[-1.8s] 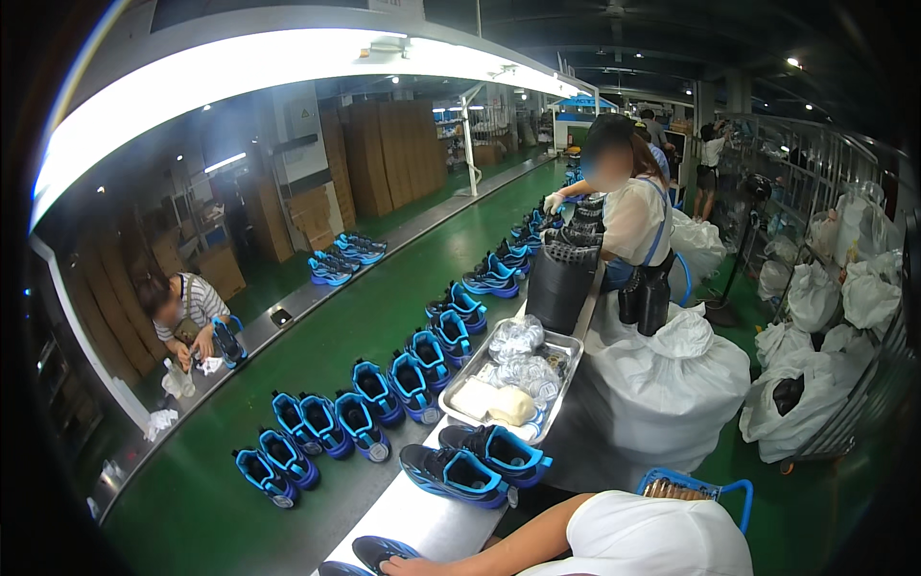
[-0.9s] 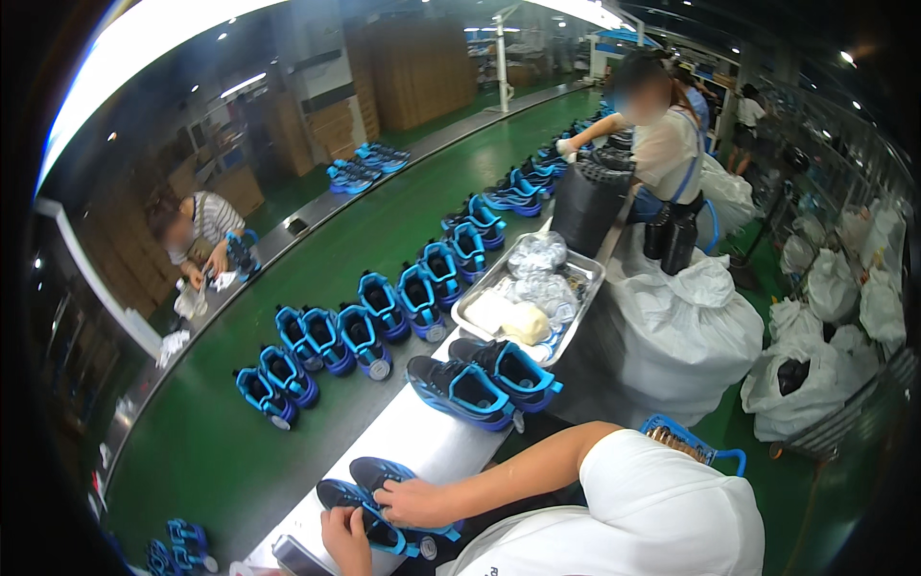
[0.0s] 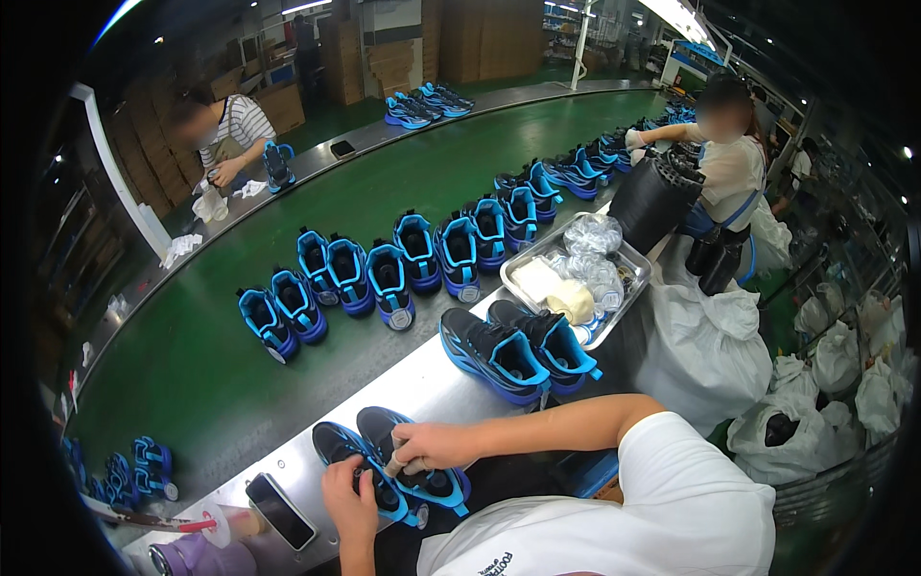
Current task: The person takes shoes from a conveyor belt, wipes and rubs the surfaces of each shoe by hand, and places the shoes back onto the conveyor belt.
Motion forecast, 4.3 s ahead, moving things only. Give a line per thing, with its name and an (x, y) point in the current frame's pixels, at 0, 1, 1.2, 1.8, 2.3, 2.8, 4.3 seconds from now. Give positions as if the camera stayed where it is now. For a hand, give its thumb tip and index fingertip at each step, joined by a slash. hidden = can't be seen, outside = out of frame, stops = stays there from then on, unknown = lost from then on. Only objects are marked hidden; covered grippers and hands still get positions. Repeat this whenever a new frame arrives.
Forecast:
left hand: (369, 474)/(361, 465) (414, 493)/(423, 489) (423, 491)/(436, 488) (420, 479)/(428, 471) (419, 474)/(429, 470) (429, 473)/(445, 474) (434, 481)/(449, 478)
right hand: (414, 474)/(392, 472) (413, 474)/(393, 465) (413, 473)/(400, 465) (412, 477)/(402, 464) (439, 398)/(436, 388) (426, 464)/(408, 455) (421, 463)/(400, 448)

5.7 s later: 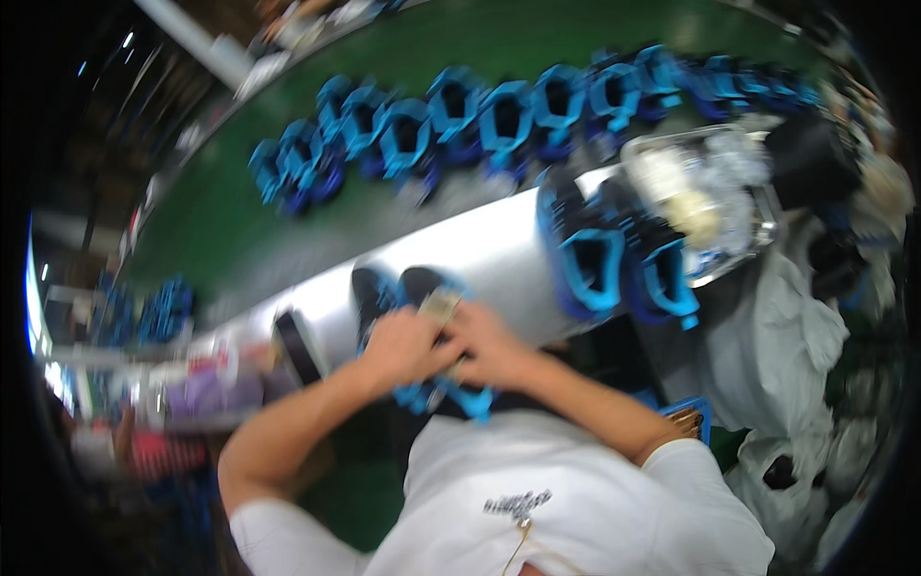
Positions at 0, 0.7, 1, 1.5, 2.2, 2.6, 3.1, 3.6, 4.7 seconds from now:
black and blue sneaker: (383, 317) (383, 317) (383, 317) (383, 317) (407, 354) (403, 350) (402, 347) (409, 343) (403, 329)
black and blue sneaker: (443, 334) (433, 344) (431, 340) (436, 339) (435, 351) (435, 351) (435, 351) (435, 351) (454, 347)
black and blue sneaker: (409, 145) (409, 145) (409, 145) (409, 145) (409, 145) (409, 145) (409, 145) (409, 145) (362, 170)
left hand: (462, 347)/(439, 341) (436, 381)/(424, 358) (453, 394)/(467, 390) (453, 382)/(473, 376) (405, 351)/(391, 324) (395, 349)/(387, 317) (402, 356)/(392, 330) (415, 346)/(390, 321) (479, 413)/(481, 376)
right hand: (451, 365)/(429, 312) (457, 372)/(437, 320) (445, 368)/(421, 343) (449, 371)/(434, 346) (362, 317)/(350, 296) (359, 305)/(346, 289) (364, 309)/(350, 294) (368, 306)/(354, 292) (329, 207)/(333, 166)

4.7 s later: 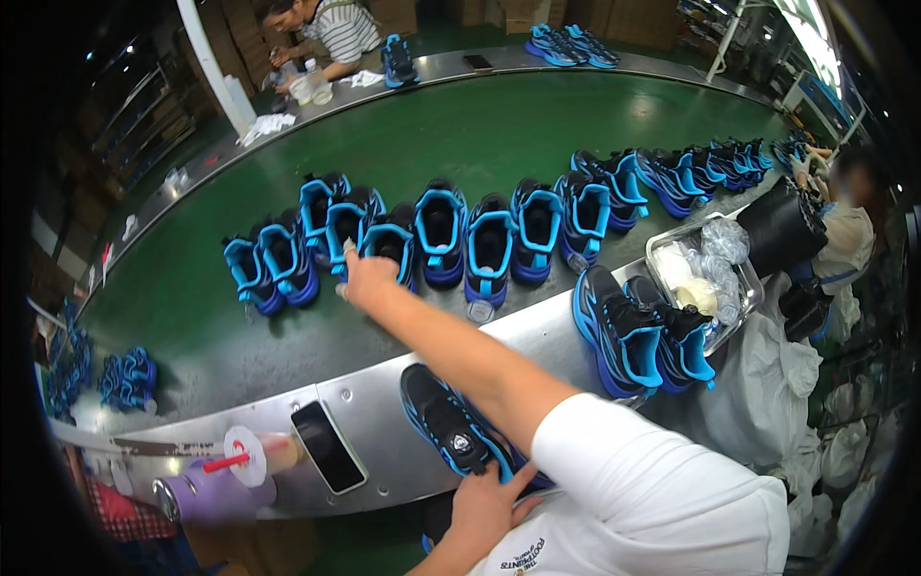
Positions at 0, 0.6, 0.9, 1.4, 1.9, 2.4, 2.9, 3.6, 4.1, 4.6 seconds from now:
black and blue sneaker: (450, 425) (453, 427) (459, 422) (482, 422) (354, 310) (290, 264) stops
black and blue sneaker: (512, 439) (520, 421) (528, 418) (544, 438) (415, 305) (347, 253) stops
black and blue sneaker: (253, 275) (253, 275) (253, 275) (253, 275) (253, 275) (230, 271) (217, 294) (415, 437) (442, 439) (430, 446)
black and blue sneaker: (289, 262) (289, 262) (289, 262) (289, 262) (289, 262) (268, 262) (252, 281) (492, 409) (513, 402) (491, 427)
black and blue sneaker: (319, 216) (319, 216) (319, 216) (311, 221) (446, 195) (433, 205) stops
black and blue sneaker: (350, 230) (481, 195) (496, 180) (478, 197) stops
black and blue sneaker: (389, 252) (532, 205) (546, 202) (530, 214) stops
black and blue sneaker: (440, 233) (562, 186) (573, 178) (554, 185) stops
black and blue sneaker: (488, 255) (604, 198) (614, 194) (599, 213) stops
black and blue sneaker: (535, 230) (628, 186) (645, 185) (631, 194) stops
left hand: (540, 498)/(540, 464) (542, 495)/(545, 457) (554, 491)/(561, 454) (530, 475)/(539, 463) (405, 286)/(393, 305) (258, 251)/(253, 253) (229, 289)/(220, 296) (462, 447)/(440, 453) (438, 456)/(444, 434) (431, 473)/(433, 438)
right hand: (351, 287)/(358, 242) (518, 222)/(509, 205) (526, 208)/(510, 187) (315, 268)/(325, 243) (479, 219)/(476, 192) (500, 308)/(484, 296) (500, 416)/(491, 405) (477, 432)/(451, 388) (495, 418)/(477, 403) (473, 439)/(464, 433)

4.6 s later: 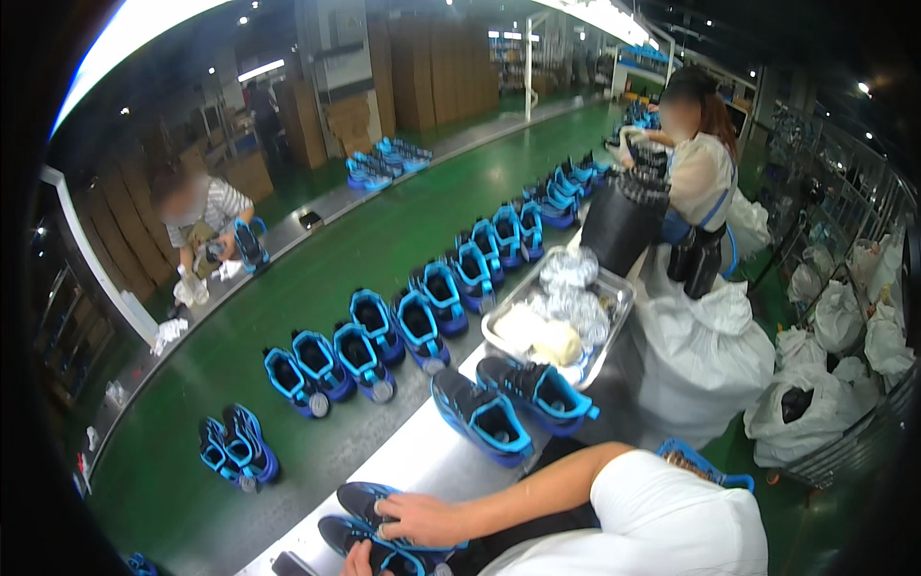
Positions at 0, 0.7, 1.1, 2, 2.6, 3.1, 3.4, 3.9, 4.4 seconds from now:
black and blue sneaker: (396, 520) (396, 510) (399, 507) (402, 507) (405, 507) (394, 521) (400, 509) (406, 506) (404, 500)
left hand: (387, 570)/(371, 543) (386, 562)/(371, 542) (393, 564)/(384, 540) (399, 539)/(392, 529) (406, 538)/(395, 533) (385, 555)/(379, 551) (411, 541)/(412, 534) (432, 535)/(426, 521) (405, 523)/(417, 513)
right hand: (402, 535)/(392, 532) (404, 537)/(397, 531) (411, 529)/(394, 527) (421, 519)/(405, 523) (422, 515)/(396, 517) (403, 533)/(388, 525) (406, 531)/(387, 530) (404, 526)/(387, 522) (406, 518)/(385, 513)

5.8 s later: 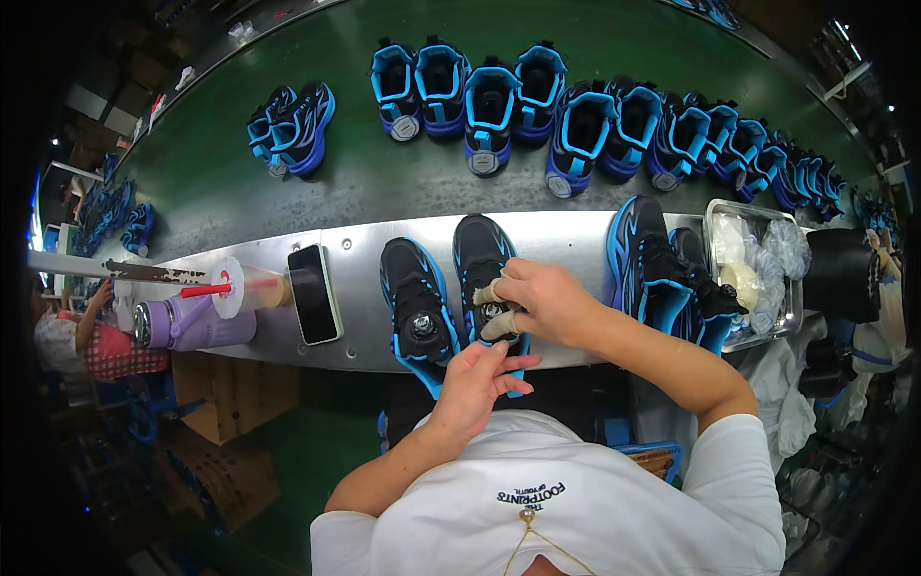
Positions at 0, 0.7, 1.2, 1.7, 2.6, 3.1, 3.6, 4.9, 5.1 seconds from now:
black and blue sneaker: (491, 292) (472, 295) (475, 286) (480, 290) (490, 296) (485, 317) (485, 300) (461, 298) (497, 295)
left hand: (501, 339)/(516, 345) (477, 339)/(488, 331) (477, 335)/(495, 326) (488, 313)/(457, 298) (505, 323)/(497, 297) (507, 323)/(477, 302) (496, 334)/(478, 311) (465, 338)/(453, 310) (501, 326)/(495, 291)
right hand: (498, 325)/(484, 300) (472, 331)/(457, 312) (471, 330)/(456, 308) (476, 325)/(476, 257) (494, 334)/(488, 269) (489, 337)/(487, 262) (490, 340)/(483, 274) (466, 340)/(469, 269) (499, 343)/(502, 262)

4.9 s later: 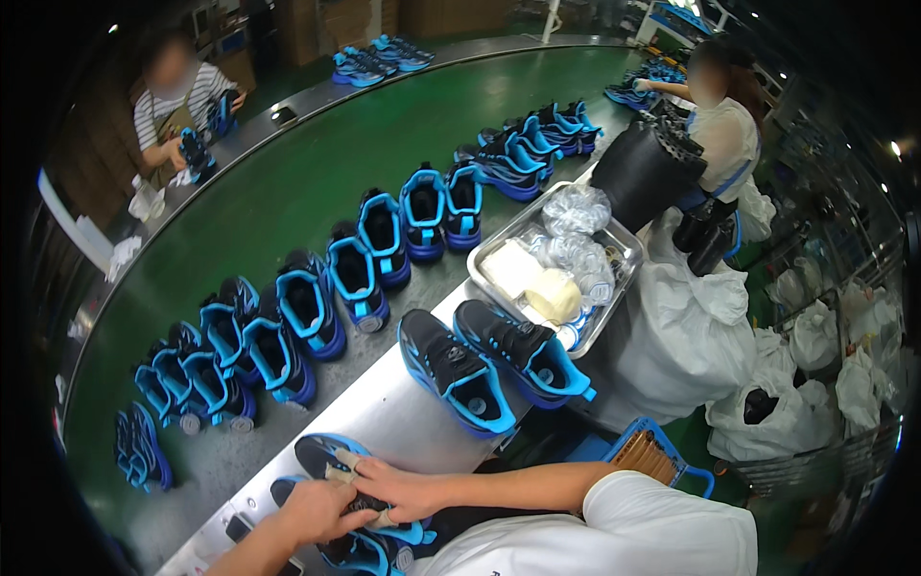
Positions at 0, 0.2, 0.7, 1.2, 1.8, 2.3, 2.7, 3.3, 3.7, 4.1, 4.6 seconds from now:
black and blue sneaker: (331, 527) (331, 527) (321, 534) (336, 532) (339, 526) (329, 516) (346, 520) (345, 527) (340, 524) (335, 537) (322, 543)
black and blue sneaker: (360, 485) (380, 467) (375, 477) stops
black and blue sneaker: (278, 356) (278, 356) (278, 356) (278, 356) (265, 339) (263, 375) stops
left hand: (375, 521)/(353, 505) (385, 499)/(362, 478) (350, 543)/(349, 539) (359, 535)/(340, 527) (364, 544)/(361, 534) (364, 532)/(358, 527) (351, 532)/(347, 524) (359, 560)/(377, 552) (351, 543)/(351, 525) (364, 553)/(371, 542) (356, 558)/(370, 552)
right hand: (380, 519)/(336, 471) (396, 511)/(348, 455) (374, 513)/(347, 503) (335, 482)/(311, 465) (250, 391)/(230, 345) (308, 499)/(309, 494) (314, 496)/(299, 489) (355, 542)/(341, 542) (344, 530)/(333, 523) (350, 549)/(331, 543) (345, 553)/(322, 547)

